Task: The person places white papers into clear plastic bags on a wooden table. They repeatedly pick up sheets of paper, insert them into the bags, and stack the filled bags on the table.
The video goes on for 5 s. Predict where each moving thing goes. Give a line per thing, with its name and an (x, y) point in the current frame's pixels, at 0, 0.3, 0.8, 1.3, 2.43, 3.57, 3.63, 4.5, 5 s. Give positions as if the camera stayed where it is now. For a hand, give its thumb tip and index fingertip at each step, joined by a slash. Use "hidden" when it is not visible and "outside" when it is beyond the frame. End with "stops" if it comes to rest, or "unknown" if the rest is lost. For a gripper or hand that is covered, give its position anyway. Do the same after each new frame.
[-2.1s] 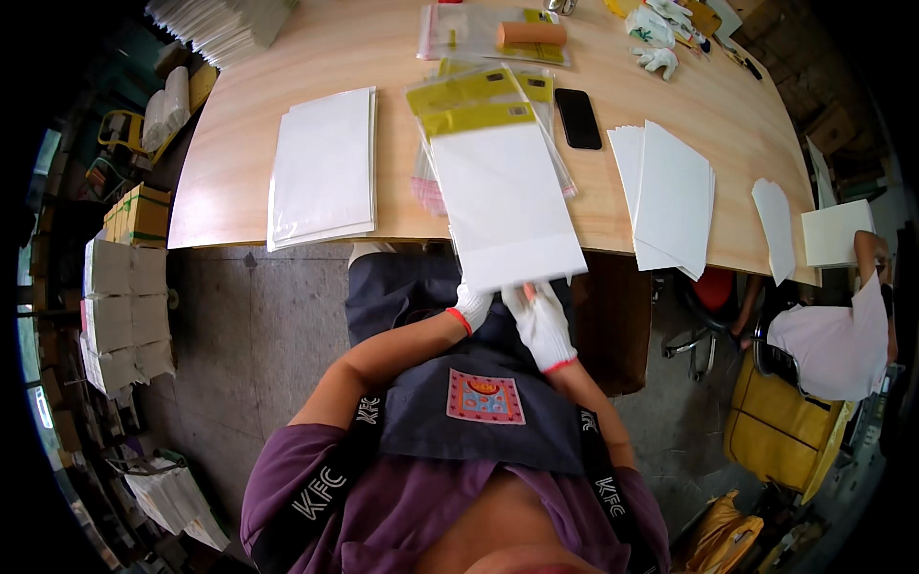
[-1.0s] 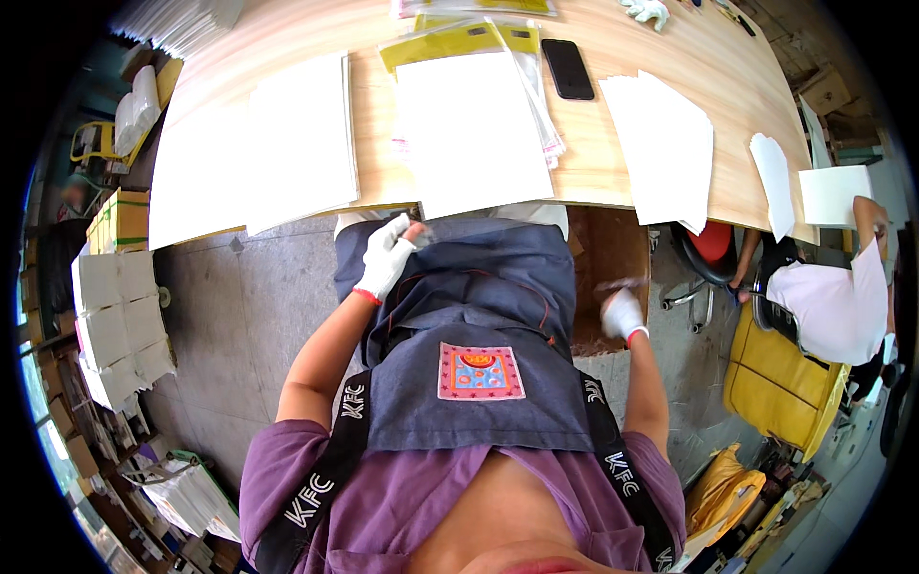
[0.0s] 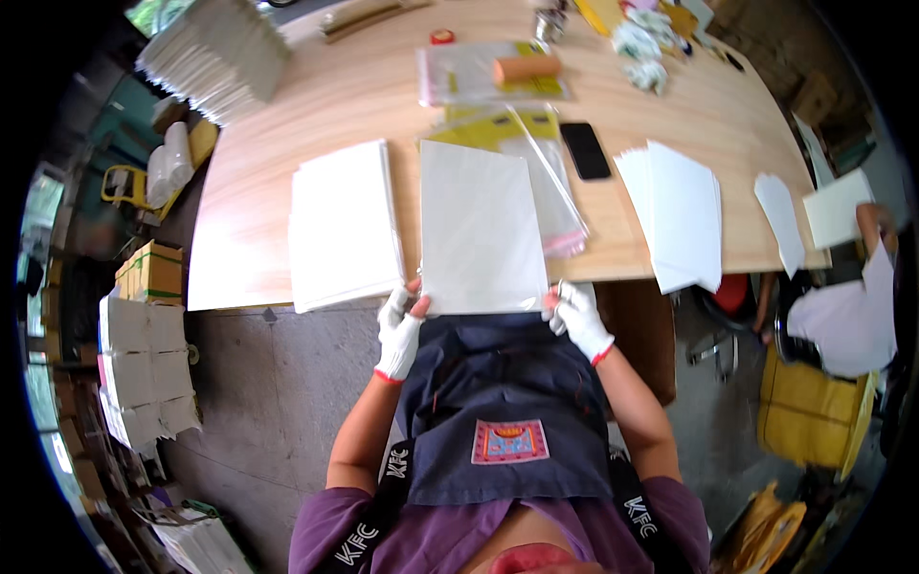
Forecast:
white paper sheet: (481, 230) (344, 208) (347, 219) (340, 224) stops
clear plastic bag: (481, 225) (345, 205) (346, 216) (339, 221) stops
white paper sheet: (685, 211) (685, 211) (685, 211) (690, 220) (577, 322) (567, 290) (565, 289) (503, 210) (502, 218)
clear plastic bag: hidden (501, 185) (501, 185) (501, 185) (494, 186) (483, 188) (481, 189) (502, 199) (501, 205)
left hand: (418, 298)/(415, 281) (301, 288)/(297, 276) (307, 290)/(294, 271) (444, 253)/(449, 233) (459, 249)/(459, 240) (520, 271)/(515, 252) (524, 281)/(522, 265) (489, 300)/(496, 303) (479, 293)/(485, 295)
right hand: (545, 293)/(543, 294) (412, 263)/(417, 267) (645, 260)/(652, 250) (657, 262)/(663, 257) (651, 333)/(637, 324) (617, 349)/(604, 350) (609, 346)/(597, 345) (495, 300)/(496, 289) (566, 283)/(569, 280)

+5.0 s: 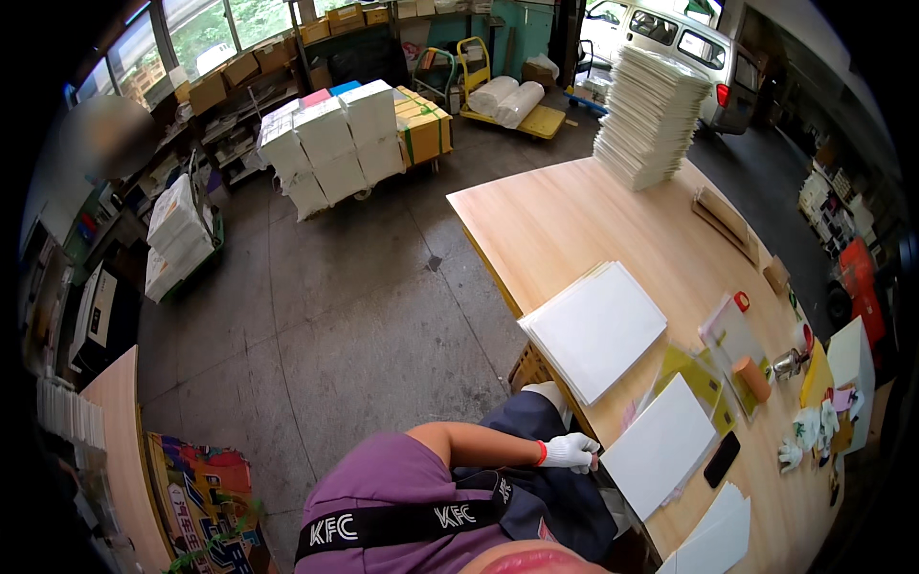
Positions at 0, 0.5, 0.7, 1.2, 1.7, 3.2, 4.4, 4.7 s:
white paper sheet: (661, 445) (660, 443) (661, 450) (643, 445) (614, 331) (608, 335) stops
clear plastic bag: (665, 438) (663, 439) (664, 448) (646, 443) (617, 329) (609, 333) stops
white paper sheet: (717, 535) (717, 535) (717, 535) (717, 535) (717, 535) (690, 556) (650, 513) (660, 516)
left hand: (594, 460)/(593, 465) (582, 459)/(591, 461) (581, 461)/(583, 459) (579, 435)/(585, 430) (541, 312)/(551, 299) (629, 435)/(642, 430) (637, 435)/(658, 419) (646, 476)/(657, 462)
right hand: (632, 514)/(634, 515) (614, 537)/(637, 529) (616, 520)/(630, 518) (628, 515)/(617, 517) (595, 396)/(595, 404) outside (617, 567)/(619, 558) (629, 573)/(628, 563)

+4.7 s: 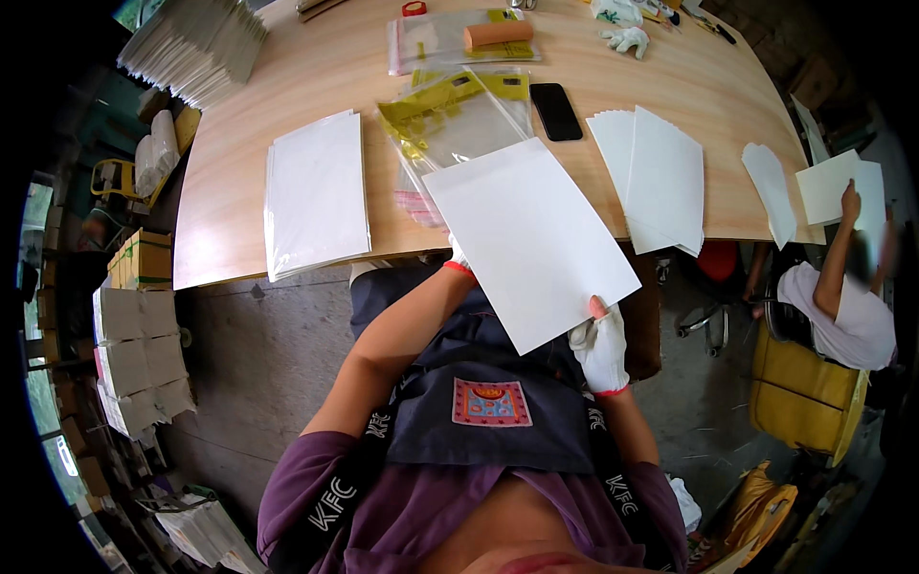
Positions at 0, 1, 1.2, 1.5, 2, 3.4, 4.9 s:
white paper sheet: (531, 240) (478, 177) (478, 177) (478, 177) (480, 184) (318, 187) (313, 192)
clear plastic bag: (457, 146) (477, 167) (480, 166) (480, 177) (478, 179) (319, 185) (313, 189)
white paper sheet: (666, 177) (666, 177) (666, 177) (666, 177) (666, 177) (666, 177) (646, 199)
left hand: (498, 211)/(496, 188) (438, 259)/(446, 261) (436, 261)/(445, 264) (432, 268)/(439, 275) (440, 267)/(441, 260) (283, 260)/(271, 243) (448, 187)/(442, 178)
right hand: (596, 298)/(583, 291) (458, 270)/(460, 263) (449, 268)/(452, 262) (626, 289)/(627, 295) (543, 264)/(545, 247) (407, 274)/(405, 262) (680, 262)/(667, 263)

